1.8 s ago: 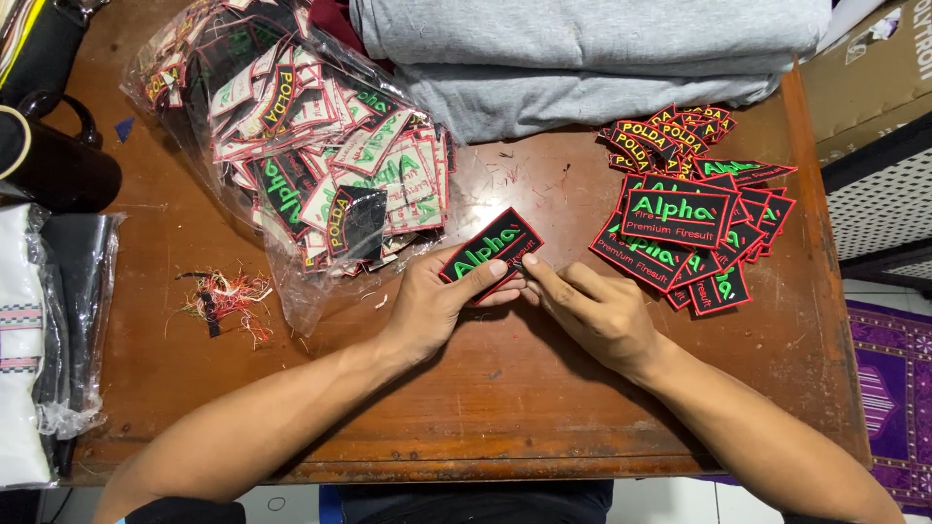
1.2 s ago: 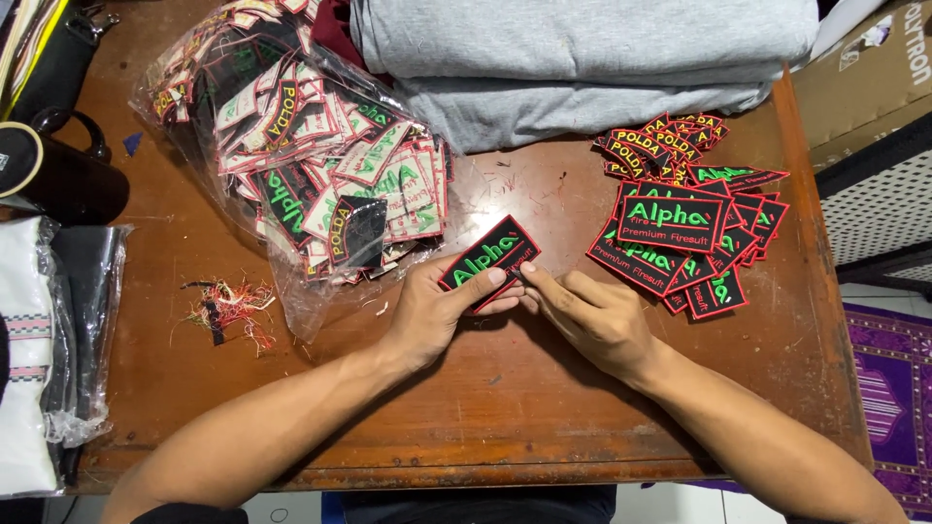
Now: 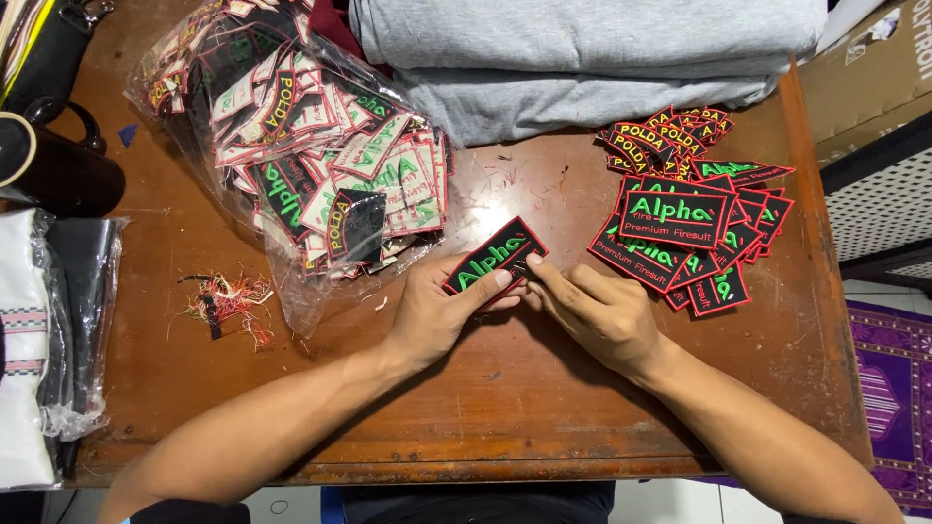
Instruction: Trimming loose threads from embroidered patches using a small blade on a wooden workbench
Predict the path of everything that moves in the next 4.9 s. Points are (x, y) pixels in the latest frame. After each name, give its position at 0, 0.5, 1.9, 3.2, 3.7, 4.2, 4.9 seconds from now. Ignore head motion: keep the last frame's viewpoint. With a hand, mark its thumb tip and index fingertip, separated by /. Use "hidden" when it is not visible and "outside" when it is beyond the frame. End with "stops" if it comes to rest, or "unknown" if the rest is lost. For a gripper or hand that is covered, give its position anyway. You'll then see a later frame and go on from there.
small black and yellow thread snips: (530, 275) (563, 255) (537, 282) (566, 270) (580, 262) (549, 266) (546, 269)
left hand: (510, 279)/(514, 266) (505, 268)/(509, 258) (504, 274)/(509, 256) (508, 267)/(517, 262) (498, 261)/(504, 255) (493, 266)/(483, 253) (505, 270)/(506, 254)
right hand: (542, 284)/(529, 264) (563, 263)/(561, 238) (542, 290)/(533, 265) (545, 281)/(530, 272) (561, 273)/(550, 262) (553, 276)/(545, 253) (548, 279)/(540, 253)

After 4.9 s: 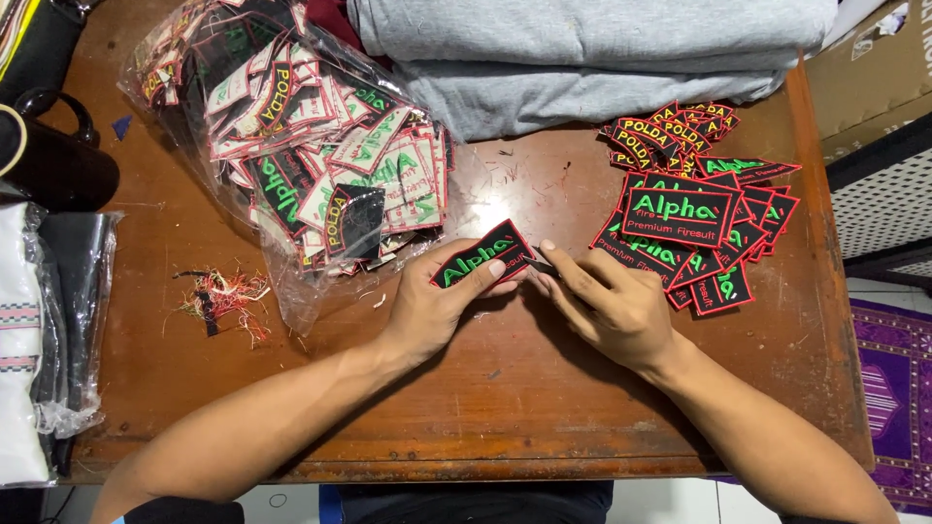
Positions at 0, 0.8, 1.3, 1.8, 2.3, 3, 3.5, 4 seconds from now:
black Alpha patch with red border: (482, 259) (480, 257) (481, 261) (482, 261) (480, 262) (507, 278) (537, 241) (534, 249)
small black and yellow thread snips: (548, 266) (544, 267) (542, 265) hidden hidden (579, 280) (607, 249) (612, 246)
left hand: (506, 268)/(507, 251) (504, 263)/(505, 247) (508, 265)/(509, 246) (508, 265)/(509, 249) (508, 268)/(509, 251) (527, 296)/(523, 282) (506, 271)/(508, 265) (504, 267)/(510, 258)
right hand: (549, 276)/(542, 250) (542, 275)/(536, 249) (543, 271)/(536, 248) (546, 272)/(532, 255) (544, 278)/(529, 258) (536, 289)/(547, 296) (577, 246)/(572, 260) (583, 238)/(582, 268)

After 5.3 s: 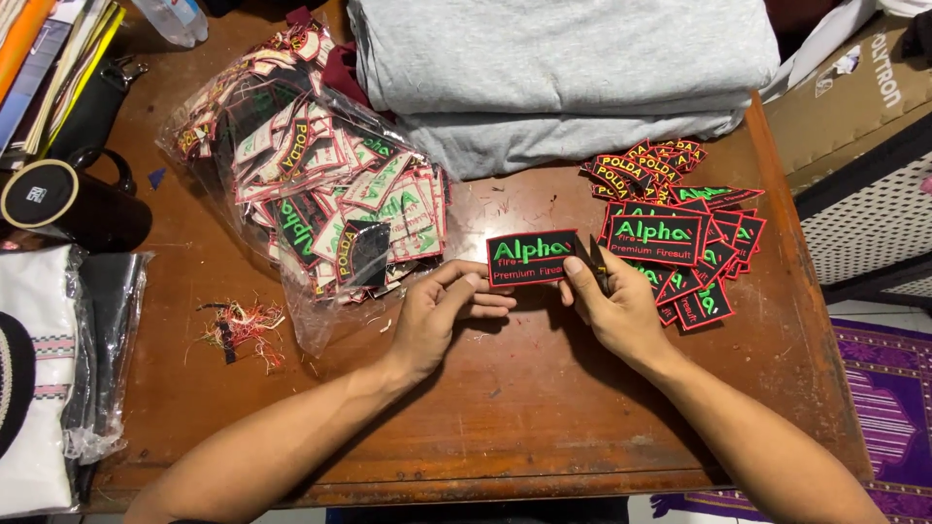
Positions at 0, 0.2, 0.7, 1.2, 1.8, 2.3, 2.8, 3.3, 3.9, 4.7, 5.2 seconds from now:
black Alpha patch with red border: (533, 258) (522, 264) (525, 266) (536, 262) (537, 259) (525, 271) (532, 267) (508, 283) (518, 305) (535, 283) (535, 281)
small black and yellow thread snips: (597, 266) (587, 274) (590, 271) (602, 261) (603, 260) (596, 271) (602, 269) (598, 266) (585, 285) (606, 271) (606, 271)
left hand: (477, 278)/(495, 274) (495, 288)/(497, 277) (473, 280)/(490, 274) (474, 269)/(480, 271) (492, 282)/(481, 266) (480, 276)/(491, 285) (461, 266)/(480, 287) (497, 286)/(502, 284) (509, 305)/(514, 304) (465, 267)/(490, 275) (491, 286)/(500, 289)
right hand: (570, 262)/(565, 290) (560, 272)/(559, 294) (561, 272)/(555, 285) (575, 263)/(573, 278) (576, 263)/(574, 278) (564, 275)/(556, 281) (573, 266)/(570, 280) (550, 281)/(559, 251) (536, 300)/(544, 289) (566, 267)/(563, 275) (569, 265)/(563, 276)

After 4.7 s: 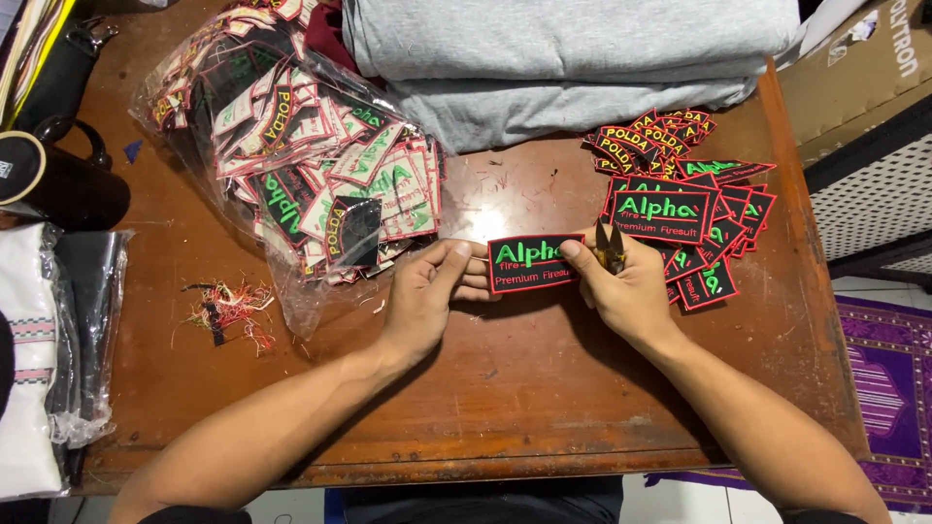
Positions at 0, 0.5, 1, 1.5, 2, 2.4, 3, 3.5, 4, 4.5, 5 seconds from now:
black Alpha patch with red border: (536, 262) (536, 261) (526, 270) (521, 277) (525, 275) (550, 255) (535, 264) (540, 261) (536, 261) (537, 257) (537, 305)
small black and yellow thread snips: (610, 250) (610, 250) (604, 261) (599, 270) (603, 267) (627, 246) (612, 254) (617, 251) (614, 253) (609, 244) (575, 302)
left hand: (462, 245)/(489, 253) (489, 266)/(500, 269) (496, 277)/(502, 275) (502, 283)/(508, 282) (500, 289)/(507, 280) (487, 266)/(496, 265) (497, 275)/(497, 269) (478, 255)/(489, 261) (480, 259)/(487, 269) (496, 272)/(496, 271) (508, 285)/(515, 280)
right hand: (568, 245)/(565, 254) (571, 243)/(565, 255) (563, 253)/(557, 260) (556, 259)/(550, 266) (562, 254)/(553, 256) (587, 237)/(579, 239) (571, 246)/(567, 251) (577, 243)/(571, 246) (573, 244)/(567, 248) (566, 242)/(562, 227) (529, 298)/(519, 266)

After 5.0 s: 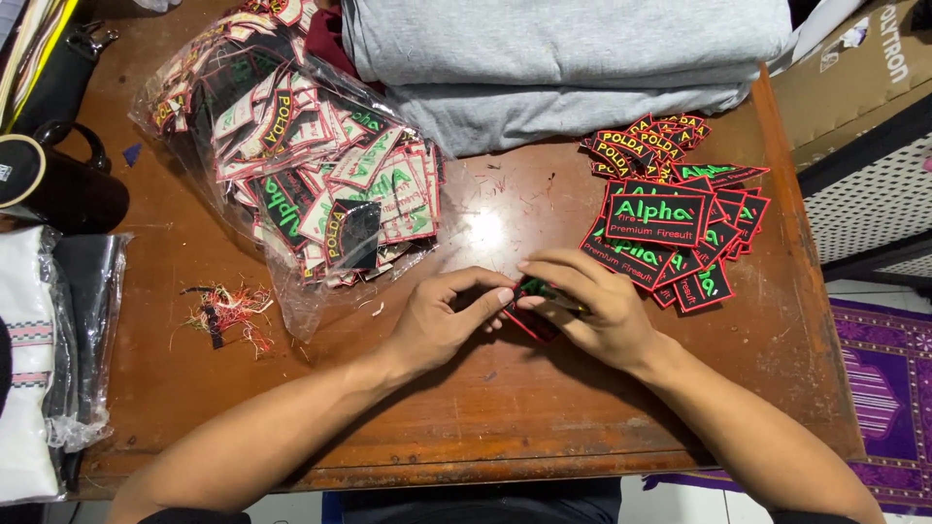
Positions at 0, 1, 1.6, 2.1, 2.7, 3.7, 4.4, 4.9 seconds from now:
black Alpha patch with red border: (536, 307) (509, 306) (507, 313) (509, 322) (509, 319) (506, 319) (506, 325) (503, 328)
small black and yellow thread snips: (574, 304) (575, 270) (542, 280) (532, 284) (536, 278) (533, 279) (528, 282) (572, 287)
left hand: (507, 287)/(515, 282) (503, 278)/(501, 262) (502, 278)/(503, 265) (508, 286)/(511, 274) (502, 278)/(508, 271) (500, 275)/(507, 268) (502, 280)/(510, 276) (501, 280)/(508, 276)
right hand: (528, 300)/(518, 269) (559, 273)/(564, 244) (539, 286)/(528, 265) (540, 289)/(527, 273) (544, 279)/(532, 265) (540, 284)/(531, 276) stops

